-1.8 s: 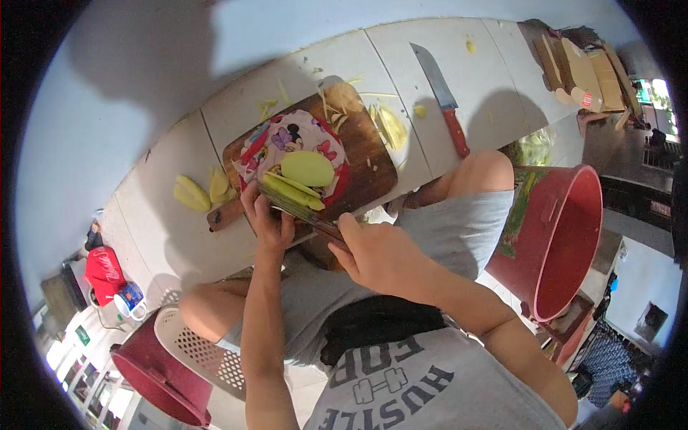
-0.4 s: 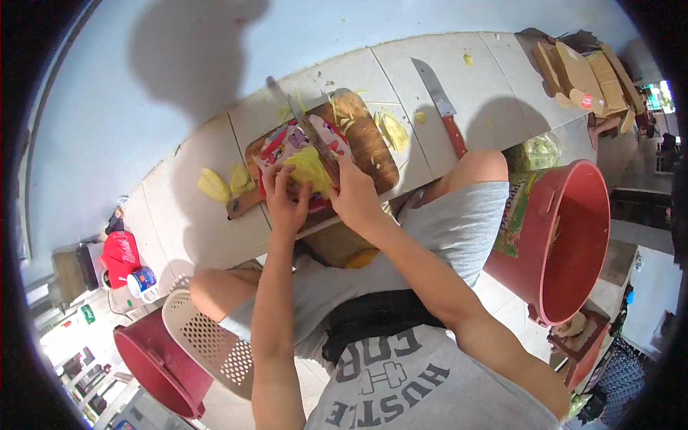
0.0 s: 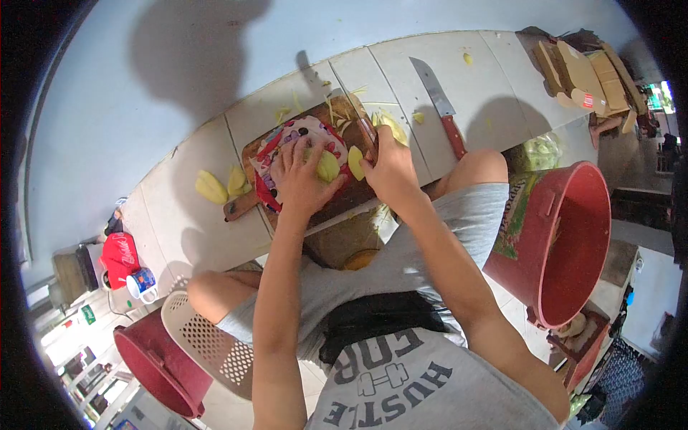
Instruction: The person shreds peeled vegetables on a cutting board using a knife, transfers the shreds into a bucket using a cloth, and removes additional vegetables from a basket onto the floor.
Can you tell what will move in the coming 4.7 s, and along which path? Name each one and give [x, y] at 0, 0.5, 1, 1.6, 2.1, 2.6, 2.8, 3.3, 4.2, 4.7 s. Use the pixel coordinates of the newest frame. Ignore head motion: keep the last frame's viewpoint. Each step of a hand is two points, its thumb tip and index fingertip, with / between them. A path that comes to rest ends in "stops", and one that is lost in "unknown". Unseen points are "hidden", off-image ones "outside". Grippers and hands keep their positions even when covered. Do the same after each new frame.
cleaver with dark wooden handle: [358, 118] [287, 120] [346, 132] [322, 167] [318, 163] [304, 171] [304, 174] [304, 176] [305, 180] [306, 185]
sliced pale green vegetable: [325, 164] [311, 179] [317, 180] [302, 177] [305, 175] [303, 164] stops
left hand: [340, 175]/[324, 144] [323, 189]/[302, 165] [328, 187]/[321, 160] [304, 204]/[298, 183] [308, 198]/[309, 174] [311, 206]/[307, 185] [305, 199]/[308, 176] [306, 201]/[307, 180] [304, 207]/[302, 189] [304, 201]/[303, 185]
right hand: [361, 158]/[374, 140] [323, 148]/[321, 134] [359, 162]/[369, 145] [345, 194]/[361, 187] [338, 189]/[352, 178] [331, 195]/[344, 183] [332, 197]/[346, 185] [331, 196]/[344, 185] [331, 205]/[343, 192] [328, 205]/[341, 190]

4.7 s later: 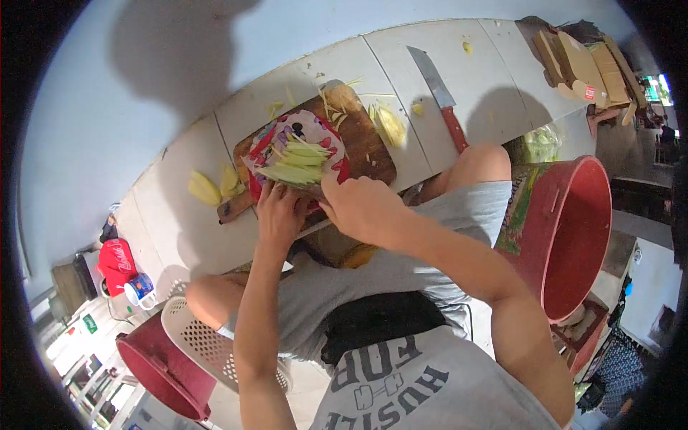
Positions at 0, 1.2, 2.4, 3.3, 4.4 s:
cleaver with dark wooden handle: [301, 186] [299, 187] [301, 190] [300, 190] [296, 200]
right hand: [325, 207]/[339, 190] [324, 210]/[337, 196] [323, 208]/[338, 197] [324, 209]/[337, 197] [319, 221]/[335, 209]

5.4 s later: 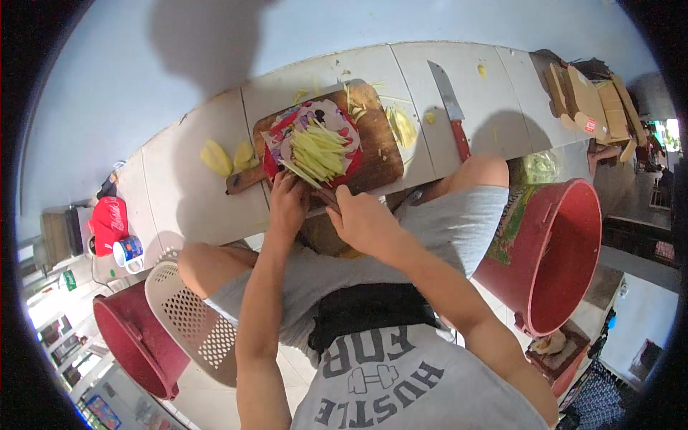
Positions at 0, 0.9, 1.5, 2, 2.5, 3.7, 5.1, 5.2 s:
cleaver with dark wooden handle: [313, 185] [348, 161] [355, 164] [362, 173] [346, 174] [324, 94] [614, 219] [615, 217]
red and white cartoon-print cloth: [311, 129] [311, 129] [311, 129] [311, 129] [316, 128] [309, 147] [545, 213] [548, 204]
sliced pale green vegetable: [318, 152] [322, 147] [322, 147] [322, 147] [322, 147] [314, 152] [586, 265] [586, 265]
left hand: [305, 190]/[308, 178] [288, 182]/[286, 175] [310, 198]/[324, 175] [312, 191]/[325, 162] [296, 162]/[296, 132] [279, 169]/[274, 170] [575, 218]/[578, 216] [584, 211]/[587, 208]
right hand: [331, 211]/[346, 202] [361, 196]/[371, 177] [368, 201]/[370, 180] [370, 202]/[370, 184] [371, 211]/[372, 190] [347, 125]/[348, 115] [597, 236]/[605, 234] [596, 235]/[604, 234]

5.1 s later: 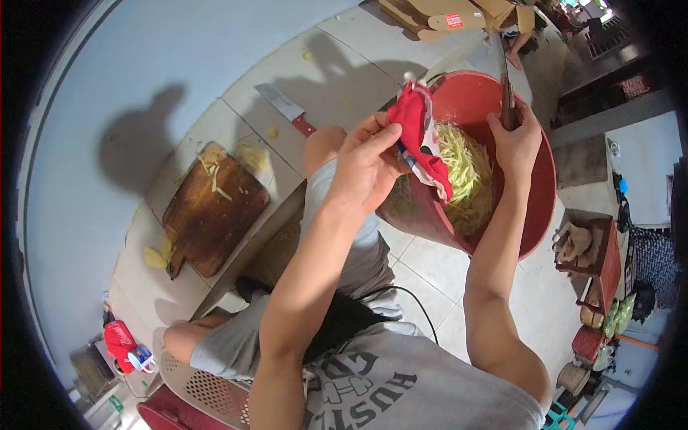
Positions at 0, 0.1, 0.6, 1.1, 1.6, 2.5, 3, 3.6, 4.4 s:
cleaver with dark wooden handle: [504, 81] [501, 77] [423, 87] [185, 201] stops
red and white cartoon-print cloth: [419, 138] [403, 128] [178, 175] [202, 218] stops
left hand: [395, 122]/[401, 118] [359, 110]/[367, 103] [133, 194]/[133, 189] [167, 300]/[168, 292] [218, 371]/[214, 371] [260, 351]/[265, 352] [256, 350]/[261, 349] unknown
right hand: [494, 115]/[508, 106] [490, 115]/[505, 106] [422, 123]/[435, 106] [214, 224]/[210, 203] [211, 229]/[201, 214] stops

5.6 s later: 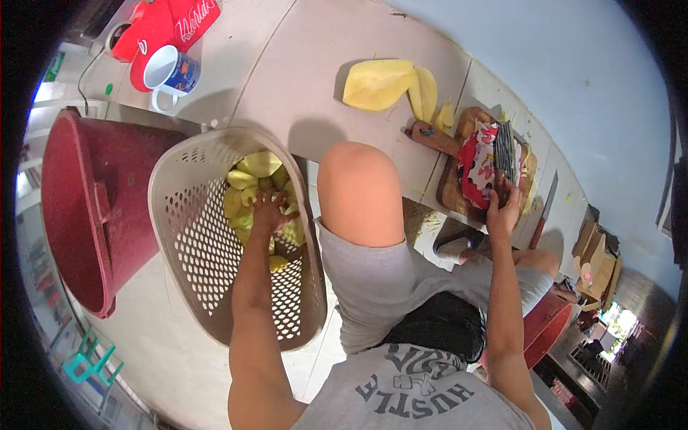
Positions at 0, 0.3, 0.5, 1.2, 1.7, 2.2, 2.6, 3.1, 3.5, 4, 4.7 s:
handful of long peeled papaya pieces: hidden hidden hidden hidden hidden [264, 261] [199, 175] [432, 53] [447, 66] stops
left hand: [290, 218]/[280, 192] [291, 220]/[289, 190] [283, 222]/[286, 196] [286, 231]/[291, 222] [283, 236]/[287, 222] [276, 251]/[275, 232] [205, 204]/[193, 147] [453, 43]/[438, 45] [193, 156]/[200, 145] [228, 178]/[234, 190] [241, 170]/[245, 183]

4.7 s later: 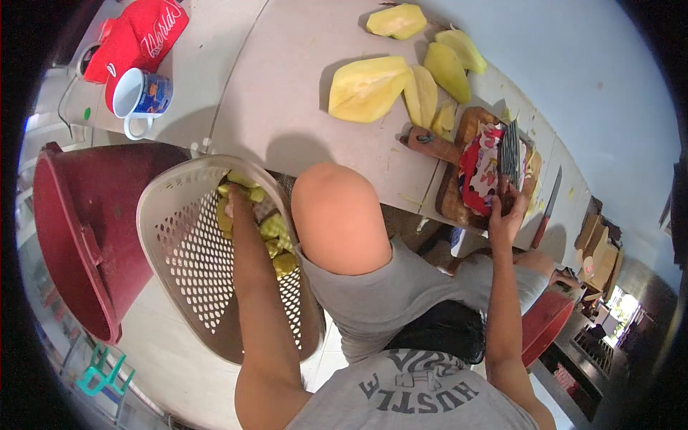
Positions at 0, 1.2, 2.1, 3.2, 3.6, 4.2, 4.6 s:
handful of small peeled papaya pieces: [239, 190] [418, 39] stops
handful of peeled papaya chunks: hidden hidden hidden [238, 188] [241, 186] [233, 200] [206, 228]
left hand: [231, 179]/[237, 191] [354, 32]/[344, 12] [265, 184]/[248, 173] [237, 174]/[247, 171] [238, 177]/[245, 169] [219, 207]/[226, 192] [178, 246]/[184, 196]

